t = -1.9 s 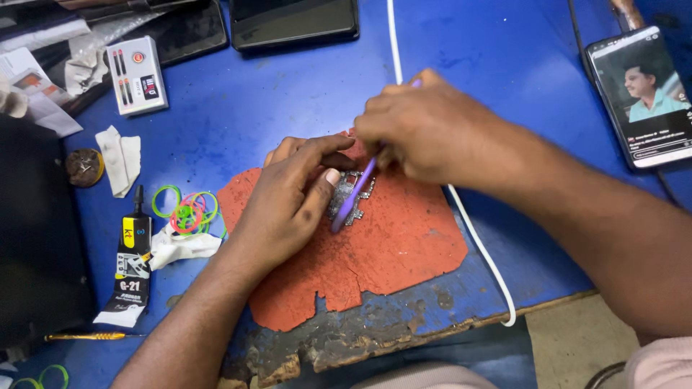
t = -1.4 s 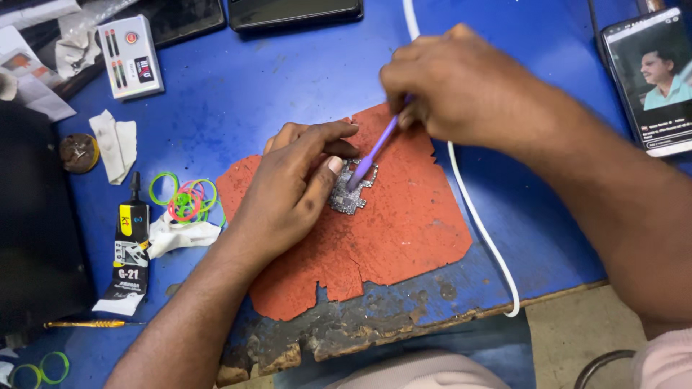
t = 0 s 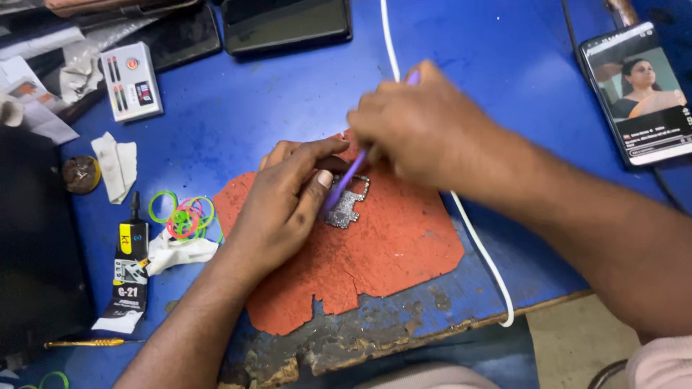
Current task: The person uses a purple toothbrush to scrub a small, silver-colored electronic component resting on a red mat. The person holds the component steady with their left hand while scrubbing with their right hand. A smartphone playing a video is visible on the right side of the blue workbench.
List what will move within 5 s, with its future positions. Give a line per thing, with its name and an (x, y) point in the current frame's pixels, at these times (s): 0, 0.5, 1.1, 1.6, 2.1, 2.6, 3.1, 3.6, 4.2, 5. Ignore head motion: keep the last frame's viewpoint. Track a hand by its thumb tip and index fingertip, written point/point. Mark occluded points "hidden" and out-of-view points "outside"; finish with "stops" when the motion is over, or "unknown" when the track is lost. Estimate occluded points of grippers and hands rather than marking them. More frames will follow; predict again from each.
purple toothbrush: (360, 160) (367, 136) (366, 145) (361, 165) (370, 150) (363, 178) (379, 142) (361, 175) (354, 176) (370, 140)
right hand: (375, 152)/(366, 146) (381, 125)/(383, 119) (379, 135)/(381, 130) (379, 158)/(369, 152) (384, 140)/(385, 133) (388, 156)/(378, 156) (395, 135)/(394, 124) (385, 164)/(371, 160) (378, 162)/(366, 158) (382, 129)/(389, 120)

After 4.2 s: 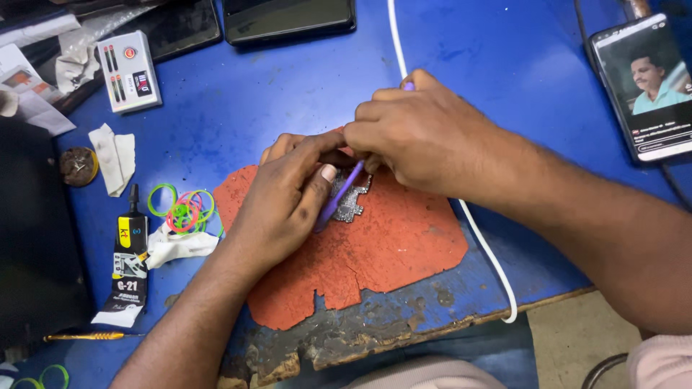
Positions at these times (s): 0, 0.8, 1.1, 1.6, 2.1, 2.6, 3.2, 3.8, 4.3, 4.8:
purple toothbrush: (357, 171) (374, 134) (373, 132) (360, 167) (377, 131) (361, 169) (369, 158) (380, 145) (364, 174) (374, 147)
right hand: (382, 157)/(369, 153) (386, 123)/(393, 114) (385, 120)/(391, 113) (378, 156)/(369, 152) (391, 121)/(395, 113) (382, 153)/(376, 150) (387, 149)/(383, 141) (395, 136)/(397, 129) (387, 162)/(370, 158) (388, 133)/(391, 130)

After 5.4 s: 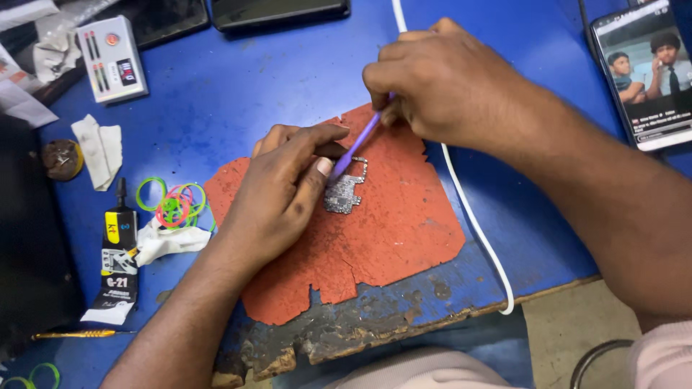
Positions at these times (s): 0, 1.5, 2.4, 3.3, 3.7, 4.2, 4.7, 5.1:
purple toothbrush: (371, 125) (359, 150) (356, 156) (358, 152) (361, 150) (371, 136) (366, 154) (378, 128)
right hand: (384, 114)/(387, 104) (380, 141)/(371, 132) (379, 145)/(374, 139) (387, 143)/(371, 137) (386, 141)/(374, 137) (385, 119)/(388, 118) (384, 143)/(375, 134) (390, 119)/(393, 109)

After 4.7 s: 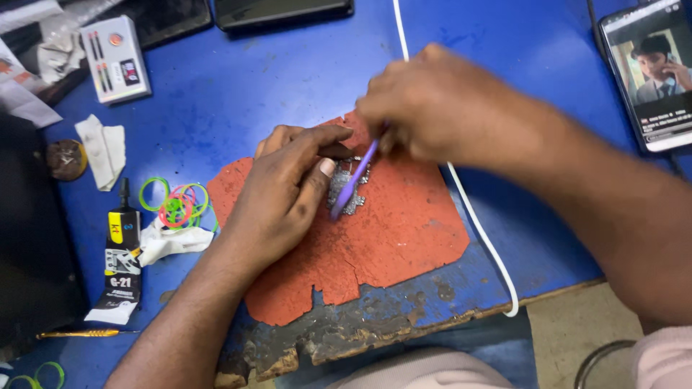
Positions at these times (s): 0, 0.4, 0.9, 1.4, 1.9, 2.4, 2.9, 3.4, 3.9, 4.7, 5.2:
purple toothbrush: (369, 156) (382, 130) (370, 157) (386, 134) (369, 165) (372, 132) (356, 166) (370, 132) (359, 160) (381, 127) (364, 164)
left hand: (328, 163)/(346, 130) (328, 165)/(345, 131) (332, 165)/(346, 128) (329, 166)/(346, 133) (333, 164)/(348, 129) (328, 168)/(345, 133) (331, 165)/(345, 127) (328, 164)/(336, 109) stops
right hand: (387, 145)/(378, 136) (393, 121)/(397, 110) (397, 146)/(385, 142) (400, 124)/(401, 110) (390, 150)/(378, 143) (385, 124)/(391, 114) (380, 150)/(367, 149) (384, 123)/(387, 113) (384, 150)/(375, 141) (395, 113)/(399, 104) (388, 143)/(382, 144)

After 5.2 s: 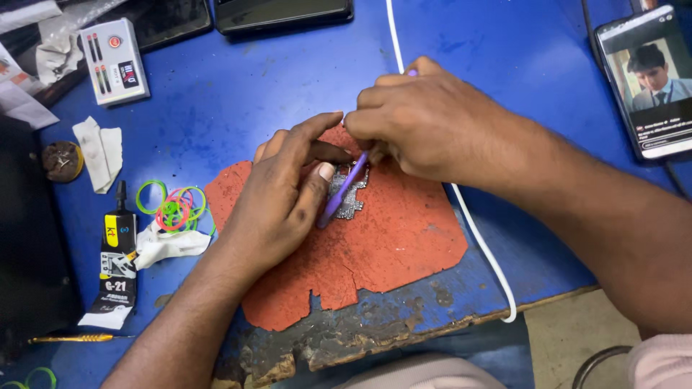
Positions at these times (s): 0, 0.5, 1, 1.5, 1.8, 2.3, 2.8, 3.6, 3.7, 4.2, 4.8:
purple toothbrush: (360, 164) (380, 128) (364, 166) (382, 126) (375, 136) (362, 158) (373, 139) (365, 147) (358, 165) (373, 132) (373, 126)
right hand: (385, 143)/(378, 144) (394, 117)/(395, 107) (394, 145)/(384, 142) (395, 115)/(395, 106) (391, 127)/(390, 115) (387, 144)/(372, 138) (389, 128)/(385, 117) (387, 135)/(379, 130) (381, 150)/(366, 147) (390, 125)/(390, 113) (388, 114)/(388, 107)

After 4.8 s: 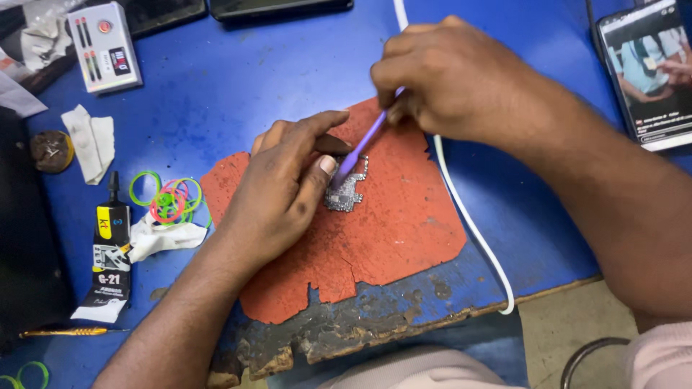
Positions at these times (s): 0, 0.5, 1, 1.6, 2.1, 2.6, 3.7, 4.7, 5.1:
purple toothbrush: (377, 124) (359, 166) (379, 124) (377, 137) (363, 162) (388, 126) (375, 151) (363, 154) (356, 169)
right hand: (392, 112)/(393, 105) (380, 148)/(373, 145) (395, 112)/(399, 104) (394, 125)/(394, 113) (389, 145)/(375, 142) (402, 119)/(400, 109) (398, 141)/(373, 134) (385, 143)/(372, 137) (373, 158)/(372, 148)

